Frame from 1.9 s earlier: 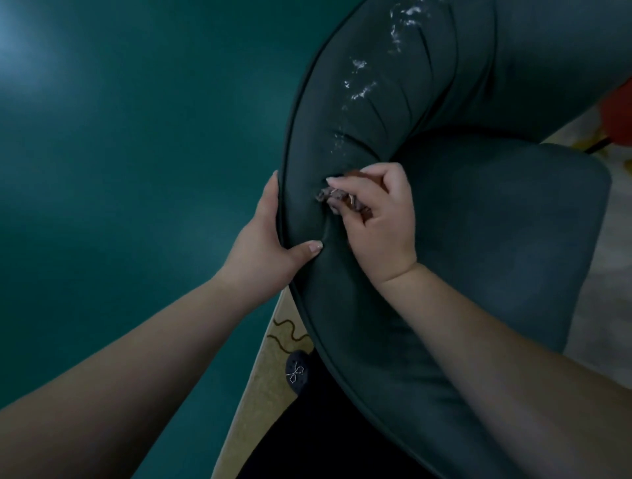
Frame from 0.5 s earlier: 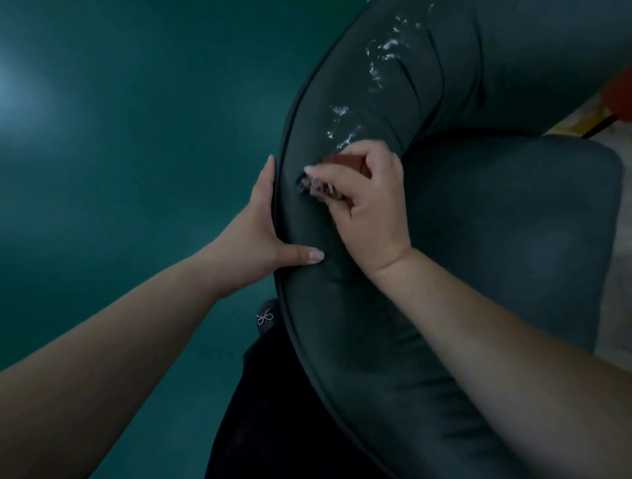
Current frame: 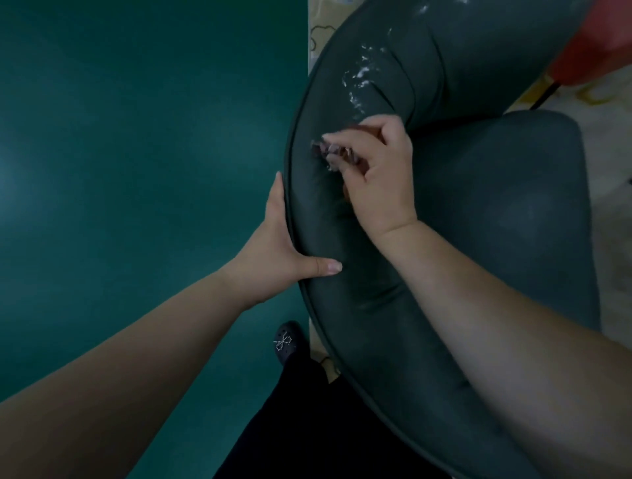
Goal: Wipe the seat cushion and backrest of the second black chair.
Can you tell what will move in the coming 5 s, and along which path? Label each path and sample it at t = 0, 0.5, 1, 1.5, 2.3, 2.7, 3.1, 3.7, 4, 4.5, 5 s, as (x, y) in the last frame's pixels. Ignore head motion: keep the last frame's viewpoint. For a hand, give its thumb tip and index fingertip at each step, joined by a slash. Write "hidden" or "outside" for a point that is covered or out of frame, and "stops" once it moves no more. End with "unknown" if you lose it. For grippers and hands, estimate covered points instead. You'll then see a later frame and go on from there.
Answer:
brown wiping cloth: (348, 151) (346, 135) (344, 126) (352, 118) (365, 56) (376, 31) (379, 39) outside (411, 15) outside outside
left hand: (340, 266)/(281, 172) (322, 223)/(289, 133) (320, 212)/(291, 124) (315, 162)/(318, 72) (325, 109)/(329, 28) (326, 111)/(344, 27) (332, 98)/(350, 18) (366, 28)/outside (375, 24)/outside (398, 3)/outside outside
right hand: (336, 159)/(327, 139) (335, 141)/(329, 122) (333, 131)/(328, 113) (340, 122)/(339, 99) (353, 53)/(356, 43) (363, 28)/(366, 17) (363, 42)/(364, 32) outside (398, 13)/outside outside outside

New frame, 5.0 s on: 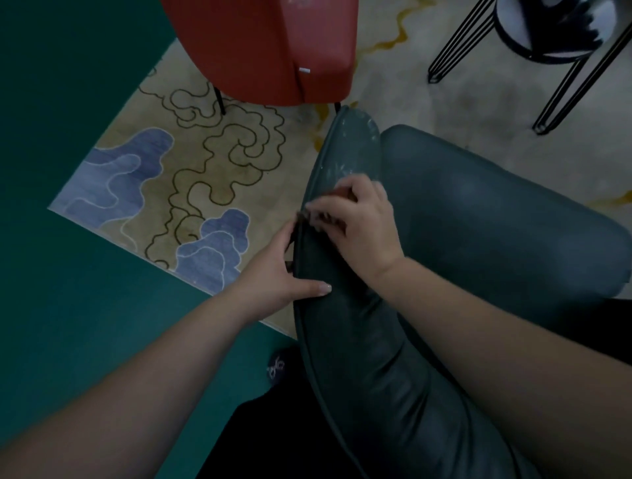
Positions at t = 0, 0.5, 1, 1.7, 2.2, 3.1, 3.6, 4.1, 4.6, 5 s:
brown wiping cloth: (328, 212) (338, 158) (352, 128) (368, 145) (400, 163) (386, 118) (370, 101) (367, 98) (368, 115) (364, 112)
left hand: (336, 289)/(312, 212) (336, 248)/(321, 184) (335, 229)/(329, 166) (345, 169)/(339, 125) (344, 147)/(332, 125) (347, 145)/(333, 124) (347, 145)/(334, 124) (348, 146)/(334, 126) (347, 146)/(334, 128) (338, 148)/(331, 132)
right hand: (319, 215)/(313, 202) (329, 160)/(327, 148) (342, 128)/(344, 119) (356, 144)/(358, 124) (403, 143)/(404, 132) (377, 101)/(376, 100) (350, 99)/(353, 92) (349, 95)/(354, 85) (352, 109)/(358, 95) (346, 110)/(349, 96)

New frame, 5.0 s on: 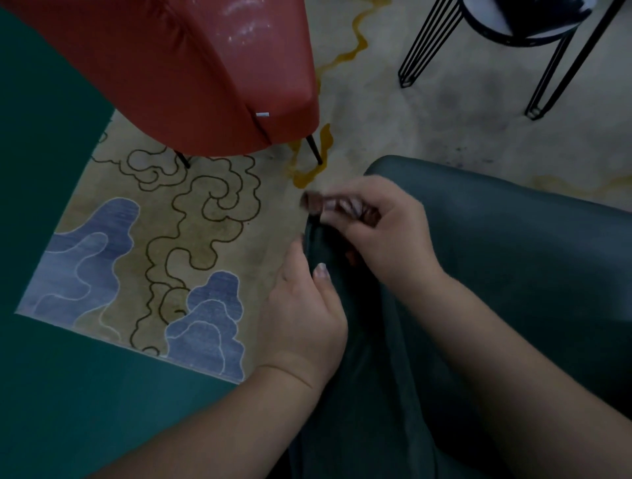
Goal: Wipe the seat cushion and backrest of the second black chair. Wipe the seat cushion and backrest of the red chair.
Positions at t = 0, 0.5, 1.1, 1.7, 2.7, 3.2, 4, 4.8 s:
brown wiping cloth: (347, 209) (349, 227) (375, 240) (406, 351) (135, 170) outside outside outside
left hand: (320, 266)/(306, 234) (322, 266)/(308, 231) (319, 263)/(307, 229) (314, 263)/(297, 233) (8, 197)/(30, 143) (79, 49)/(94, 9) outside outside
right hand: (320, 210)/(321, 191) (326, 220)/(326, 203) (361, 234)/(364, 220) (383, 345)/(389, 334) (132, 148)/(117, 148) outside outside outside

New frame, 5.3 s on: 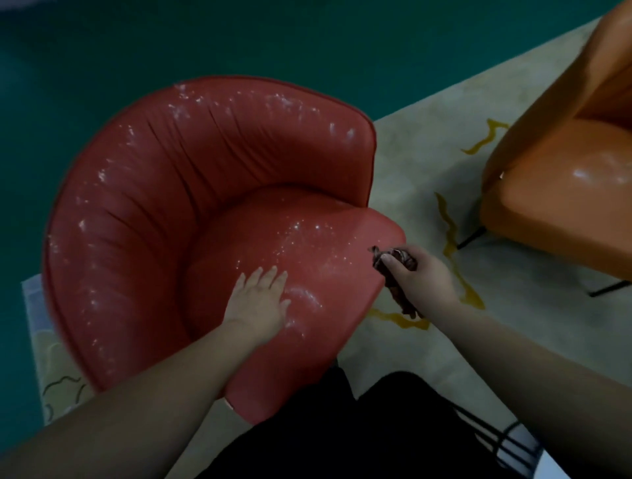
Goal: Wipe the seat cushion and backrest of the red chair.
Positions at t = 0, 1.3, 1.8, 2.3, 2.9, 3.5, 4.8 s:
brown wiping cloth: (396, 272) (272, 271) (242, 308) (245, 319) (262, 321) (244, 348) (249, 357)
left hand: (288, 293)/(283, 263) (274, 346)/(247, 342) (258, 357)/(239, 359) (261, 360)/(241, 362) (265, 375)/(244, 378) (273, 389)/(250, 391) (282, 386)/(255, 396)
right hand: (386, 254)/(386, 257) (264, 275)/(250, 268) (250, 311)/(233, 308) (252, 320)/(240, 323) (266, 322)/(251, 323) (248, 354)/(234, 352) (251, 364)/(243, 361)

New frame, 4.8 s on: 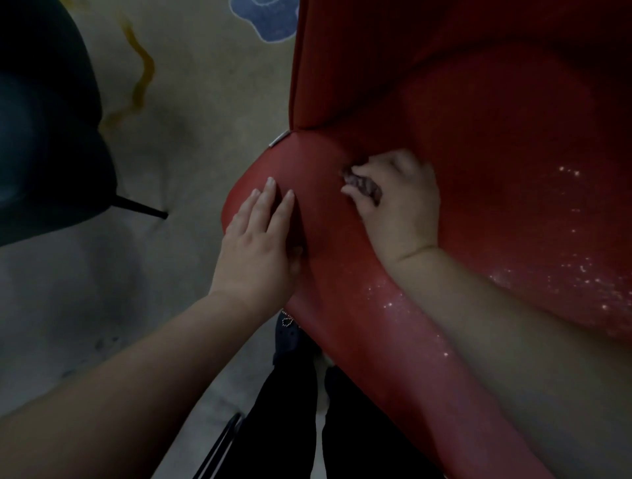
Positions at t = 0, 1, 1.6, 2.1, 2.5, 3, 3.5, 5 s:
brown wiping cloth: (362, 184) (351, 299) (439, 295) (506, 273) (524, 263) (552, 230) (584, 184) (517, 115)
left hand: (295, 247)/(286, 192) (322, 251)/(313, 194) (384, 249)/(387, 191) (411, 245)/(418, 188) (438, 246)/(443, 185) (462, 221)/(465, 161) (469, 193)/(462, 137) (437, 179)/(426, 137)
right hand: (349, 189)/(356, 171) (339, 313)/(336, 294) (433, 300)/(435, 281) (492, 270)/(506, 253) (513, 263)/(528, 244) (539, 233)/(556, 215) (570, 187)/(588, 172) (511, 111)/(514, 93)

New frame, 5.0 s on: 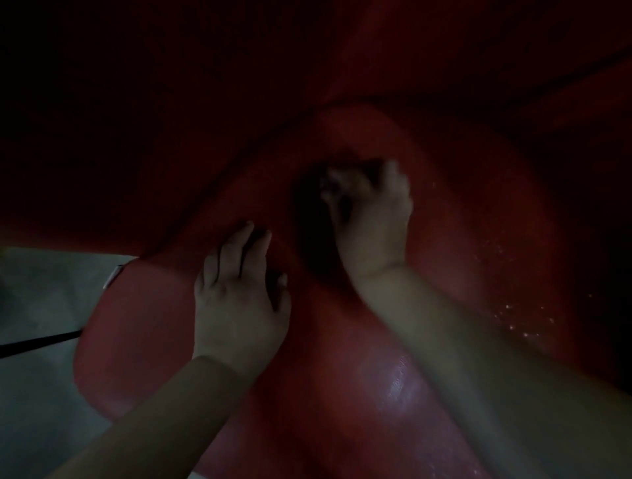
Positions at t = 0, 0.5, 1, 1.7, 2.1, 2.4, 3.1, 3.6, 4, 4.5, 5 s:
brown wiping cloth: (343, 188) (248, 183) (309, 213) (407, 213) (459, 256) (522, 229) (532, 295) (563, 306) (532, 351) (565, 379) outside
left hand: (280, 279)/(261, 234) (243, 322)/(221, 274) (293, 309)/(270, 261) (354, 266)/(331, 213) (407, 278)/(396, 221) (413, 278)/(405, 222) (437, 285)/(437, 233) (433, 286)/(434, 234) (433, 291)/(436, 243) (435, 327)/(445, 280) (433, 338)/(441, 290)
right hand: (333, 187)/(334, 166) (244, 180)/(240, 159) (306, 222)/(303, 197) (406, 220)/(403, 189) (454, 271)/(457, 243) (513, 231)/(523, 209) (530, 306)/(541, 278) (551, 309)/(568, 284) (535, 367)/(537, 335) (557, 382)/(579, 360) outside

